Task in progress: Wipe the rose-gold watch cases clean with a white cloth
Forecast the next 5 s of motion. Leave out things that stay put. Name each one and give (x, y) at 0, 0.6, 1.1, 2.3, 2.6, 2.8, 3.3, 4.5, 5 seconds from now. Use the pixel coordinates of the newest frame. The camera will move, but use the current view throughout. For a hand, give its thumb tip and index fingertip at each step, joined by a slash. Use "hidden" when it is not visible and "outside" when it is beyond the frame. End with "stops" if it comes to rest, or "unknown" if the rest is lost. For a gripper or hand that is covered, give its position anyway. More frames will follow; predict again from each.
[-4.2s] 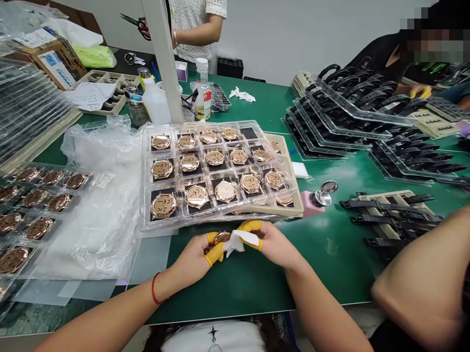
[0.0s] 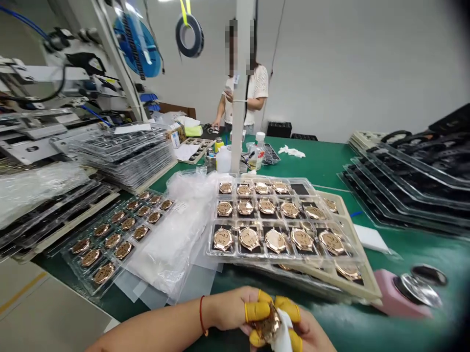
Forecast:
white cloth: (283, 332) (298, 303) (288, 308) (296, 346) (298, 325) (296, 312) (287, 298) hidden hidden
rose-gold watch case: (268, 323) (271, 299) (275, 300) (274, 335) (276, 319) (276, 303) (269, 297) (260, 291) (267, 288)
left hand: (271, 308)/(269, 328) (281, 317)/(279, 310) (277, 313)/(271, 318) (269, 321)/(276, 333) (270, 315)/(278, 320) (269, 302)/(270, 309) (273, 307)/(274, 312) (282, 325)/(275, 282) (283, 312)/(281, 283)
right hand: (272, 325)/(267, 334) (286, 300)/(280, 294) (279, 305)/(273, 308) (284, 340)/(283, 343) (294, 321)/(286, 321) (288, 310)/(278, 300) (275, 298)/(270, 295) unknown

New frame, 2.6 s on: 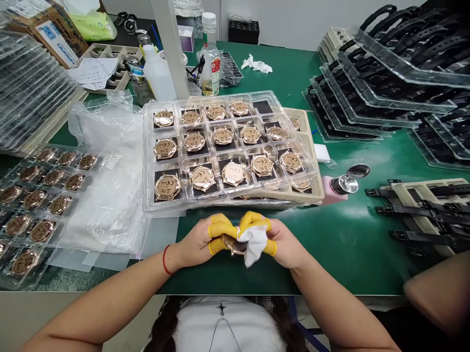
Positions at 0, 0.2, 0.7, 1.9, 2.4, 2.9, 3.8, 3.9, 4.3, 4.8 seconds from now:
white cloth: (254, 243) (253, 232) (246, 222) hidden hidden hidden (246, 222) (246, 222) (249, 228) (255, 225)
rose-gold watch case: (234, 244) (236, 230) (231, 224) (225, 220) (232, 214) (231, 223) (233, 221) (232, 220) (234, 227) (235, 231)
left hand: (229, 244)/(238, 240) (230, 230)/(232, 232) (234, 231)/(236, 233) (241, 242)/(237, 210) (244, 229)/(243, 208) (238, 239)/(239, 209) (235, 229)/(237, 215) (233, 224)/(236, 219) (237, 234)/(241, 236) (236, 234)/(244, 228)
right hand: (250, 242)/(243, 243) (246, 233)/(237, 228) (234, 226)/(231, 223) unknown

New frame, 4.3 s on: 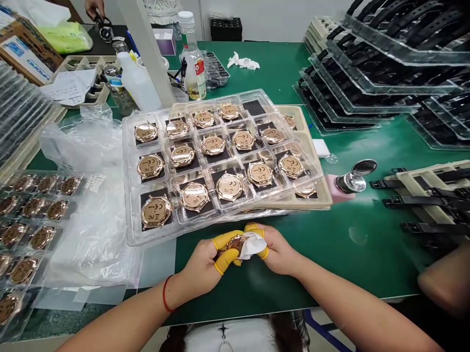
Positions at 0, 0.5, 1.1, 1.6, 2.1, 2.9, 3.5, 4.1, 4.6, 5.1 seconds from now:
white cloth: (253, 244) (259, 242) (259, 249) (256, 260) (263, 282) (242, 252) (247, 259) (401, 197) (352, 182) (277, 251)
rose-gold watch case: (236, 244) (238, 249) (239, 248) (240, 258) (241, 289) (259, 103) (253, 105) stops
rose-gold watch case: (228, 111) (228, 111) (228, 111) (228, 111) (228, 111) (229, 111) (230, 111) (21, 182) (216, 212) (231, 230)
left hand: (240, 253)/(246, 252) (240, 254)/(247, 243) (238, 253)/(239, 248) (235, 257)/(242, 250) (255, 326)/(250, 302) (260, 97)/(255, 92) (240, 105)/(229, 104) (0, 160)/(47, 128) (240, 238)/(232, 214) (263, 240)/(256, 229)
right hand: (247, 243)/(255, 257) (250, 250)/(249, 253) (246, 254)/(241, 253) (242, 276)/(246, 261) (250, 312)/(251, 286) (234, 269)/(232, 260) (238, 277)/(237, 273) (398, 201)/(378, 188) (352, 185)/(343, 184) (274, 241)/(261, 223)

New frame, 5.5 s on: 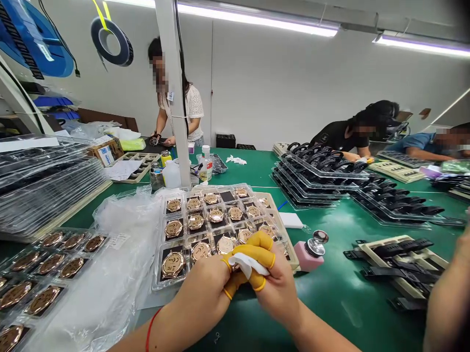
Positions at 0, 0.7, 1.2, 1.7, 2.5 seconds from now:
white cloth: (248, 264) (251, 266) (253, 256) (248, 263) (258, 259)
rose-gold watch case: (235, 264) (235, 259) (249, 269) (235, 258) (242, 261)
left hand: (238, 268)/(236, 285) (242, 269)/(241, 282) (243, 278)/(241, 289) (229, 262)/(237, 248) (245, 280)/(243, 243)
right hand: (240, 263)/(232, 263) (247, 264)/(232, 250) (243, 247)/(240, 257) (239, 265)/(238, 242) (250, 248)/(232, 248)

